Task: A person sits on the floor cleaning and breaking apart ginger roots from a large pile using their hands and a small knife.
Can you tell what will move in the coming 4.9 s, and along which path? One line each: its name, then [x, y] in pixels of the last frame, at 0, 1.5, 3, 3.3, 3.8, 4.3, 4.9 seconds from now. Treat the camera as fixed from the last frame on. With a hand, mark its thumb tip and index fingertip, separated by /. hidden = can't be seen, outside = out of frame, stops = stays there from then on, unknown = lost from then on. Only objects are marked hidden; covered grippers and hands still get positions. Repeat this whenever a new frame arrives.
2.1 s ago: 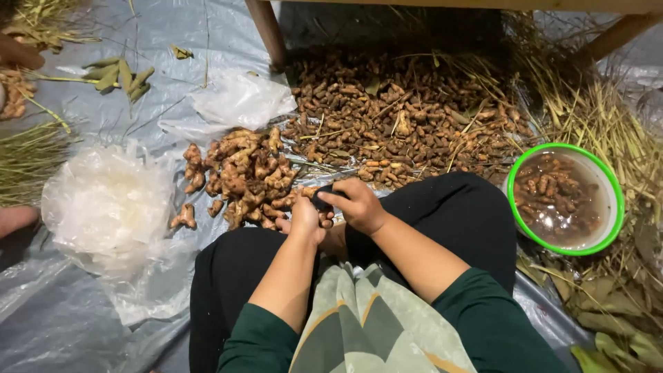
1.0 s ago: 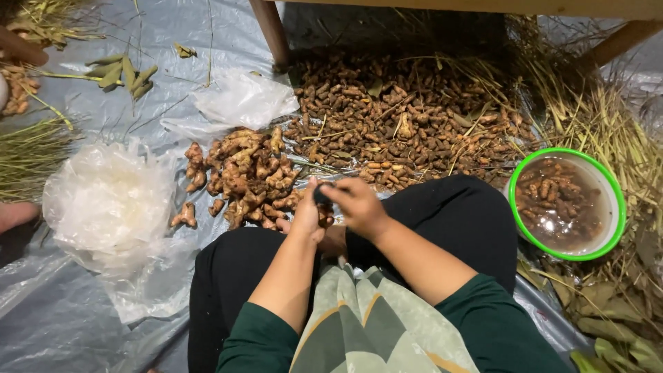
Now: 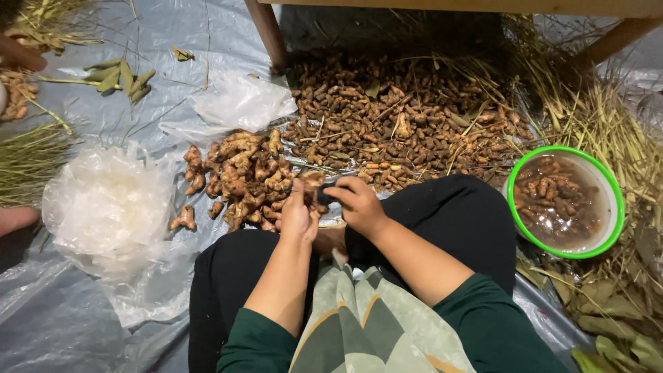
black cloth: [325, 195] [318, 208] [349, 176] [363, 163] [362, 163] [353, 170] [366, 175]
knobby ginger root: [312, 194] [316, 194] [327, 200] [322, 187] outside hidden hidden
left hand: [293, 177]/[305, 187] [296, 182]/[317, 182] [307, 189]/[328, 188] [314, 167]/[319, 171] outside [298, 108]/[302, 104] [267, 167]/[268, 168]
right hand: [337, 192]/[325, 191] [330, 203]/[316, 209] [352, 169]/[348, 164] [374, 146]/[368, 140] [374, 146]/[365, 145] [361, 153]/[353, 150] [372, 155]/[372, 151]

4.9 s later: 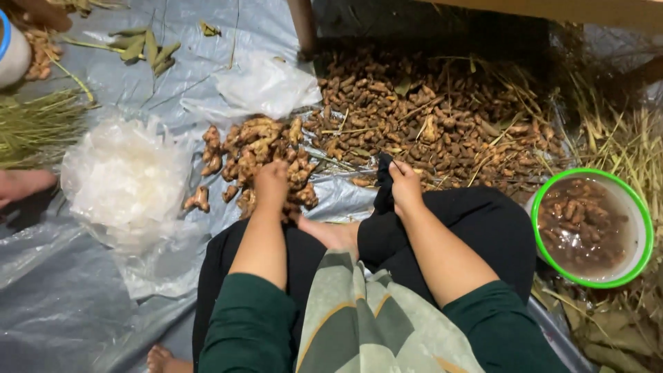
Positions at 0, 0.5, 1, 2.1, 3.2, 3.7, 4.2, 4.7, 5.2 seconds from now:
black cloth: [383, 183] [382, 183] [382, 178] [353, 197] [347, 215] [359, 190] [343, 204] [351, 199] [349, 192]
branched ginger root: hidden hidden [349, 181] [349, 214] [347, 189] [343, 196] [339, 200] [344, 193] [344, 203]
left hand: [283, 165]/[284, 165] [308, 184]/[307, 185] [327, 174]/[337, 171] [340, 181]/[348, 186] [334, 184]/[339, 182] [321, 184]/[330, 188] [327, 185]/[339, 175] [336, 188]/[336, 174] [339, 190]/[342, 182]
right hand: [393, 163]/[393, 159] [390, 165]/[389, 161] [400, 155]/[395, 157] [361, 194]/[352, 198] [349, 205]/[341, 208] [366, 192]/[360, 192] [348, 207]/[345, 202] [353, 204]/[352, 196] [356, 192]/[352, 185]

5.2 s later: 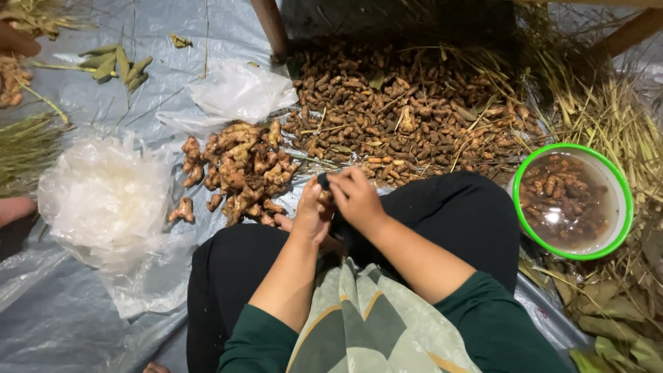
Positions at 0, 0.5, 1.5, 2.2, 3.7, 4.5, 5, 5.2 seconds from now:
black cloth: [325, 184] [321, 192] [327, 194] [343, 195] [339, 182] [323, 201] [316, 210] [328, 200]
branched ginger root: [323, 197] [323, 188] hidden [344, 213] [339, 209] [315, 204] [306, 195] [306, 188]
left hand: [316, 184]/[320, 176] [307, 186]/[316, 183] [314, 184]/[314, 169] [341, 190]/[340, 204] [336, 195]/[335, 205] [304, 183]/[312, 194] [287, 185]/[307, 191] [282, 174]/[286, 201]
right hand: [332, 185]/[327, 178] [324, 198]/[318, 189] [322, 203]/[324, 175] [343, 182]/[335, 185] [346, 188]/[339, 182] [326, 201]/[322, 191] [321, 213]/[316, 203] [338, 204]/[326, 187]

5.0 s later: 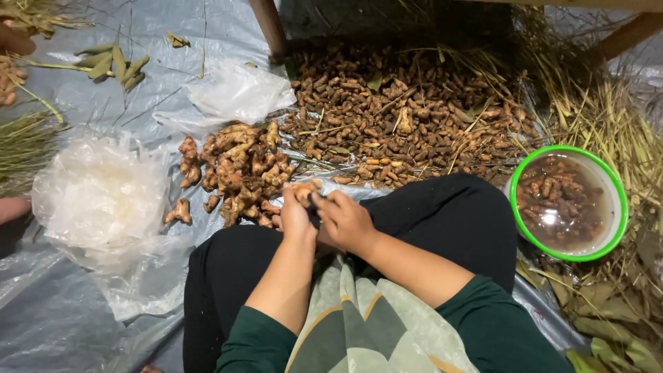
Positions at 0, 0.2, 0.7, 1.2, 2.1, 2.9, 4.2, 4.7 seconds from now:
black cloth: [314, 208] [326, 198] [331, 186] [331, 201] [341, 208] [321, 191] hidden [323, 172]
branched ginger root: [305, 194] [304, 187] [308, 187] [320, 190] [329, 195] [297, 190] hidden hidden
left hand: [285, 183]/[306, 189] [280, 173]/[284, 199] [288, 181]/[305, 176] [314, 182]/[317, 167] [324, 187]/[329, 175] [285, 174]/[290, 178] outside outside
right hand: [319, 211]/[314, 201] [336, 202]/[324, 185] [329, 201]/[320, 181] [341, 205]/[327, 187] [333, 191]/[328, 203] [334, 189]/[325, 191] unknown

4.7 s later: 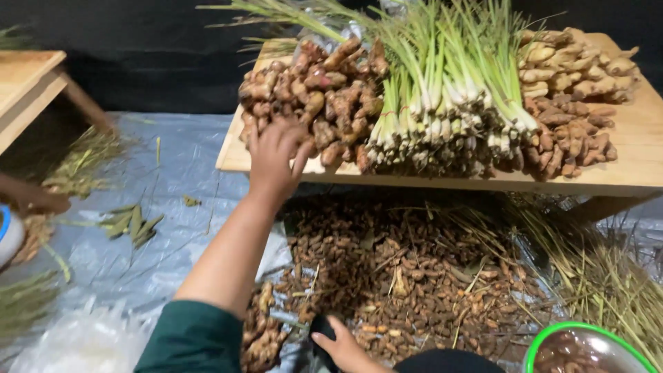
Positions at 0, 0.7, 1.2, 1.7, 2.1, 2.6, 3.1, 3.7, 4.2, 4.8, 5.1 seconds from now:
black cloth: [322, 337] [326, 334] [327, 363] outside outside [374, 368] outside outside outside outside outside
long ginger root: hidden hidden [214, 327] outside outside outside outside outside [317, 372] outside outside
left hand: [305, 152]/[302, 133] [190, 338]/[194, 338] [221, 331]/[211, 330] outside outside outside outside outside outside/[315, 370] outside outside/[309, 370]
right hand: [318, 341]/[326, 321] [335, 354]/[328, 315] [347, 354]/[340, 341] [379, 361]/[355, 351] outside [368, 363]/[369, 352] outside/[367, 367] outside/[339, 362] outside/[357, 353] outside outside

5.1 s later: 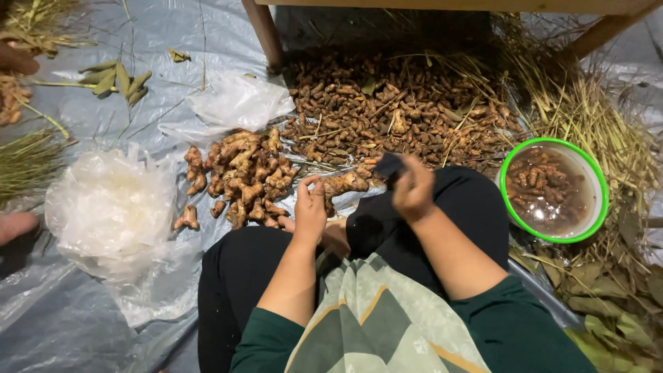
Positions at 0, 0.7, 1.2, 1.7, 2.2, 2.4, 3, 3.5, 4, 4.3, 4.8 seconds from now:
black cloth: [390, 169] [330, 188] [384, 155] [346, 178] [341, 182] [330, 186] [330, 183] [381, 184] [347, 202] [344, 200] [349, 198]
long ginger root: [341, 185] [327, 213] [321, 195] [312, 187] [312, 185] [316, 187] [324, 196] [322, 184] [331, 211] [329, 205] [339, 181]
left hand: [322, 186]/[319, 181] [313, 190]/[321, 191] [309, 188]/[326, 195] [300, 179]/[318, 202] [300, 180]/[325, 197] [317, 183]/[339, 198] [316, 193]/[333, 212] [329, 193]/[312, 187] [332, 195]/[332, 200] [328, 190]/[328, 192] [334, 190]/[332, 186]
right hand: [394, 171]/[380, 159] [335, 195]/[333, 170] [385, 156]/[379, 141] [355, 182]/[346, 182] [355, 189]/[349, 183] [335, 194]/[335, 183] [335, 197]/[332, 186] [386, 195]/[379, 170] [340, 208]/[342, 210] [342, 204]/[339, 205] [348, 201]/[349, 194]

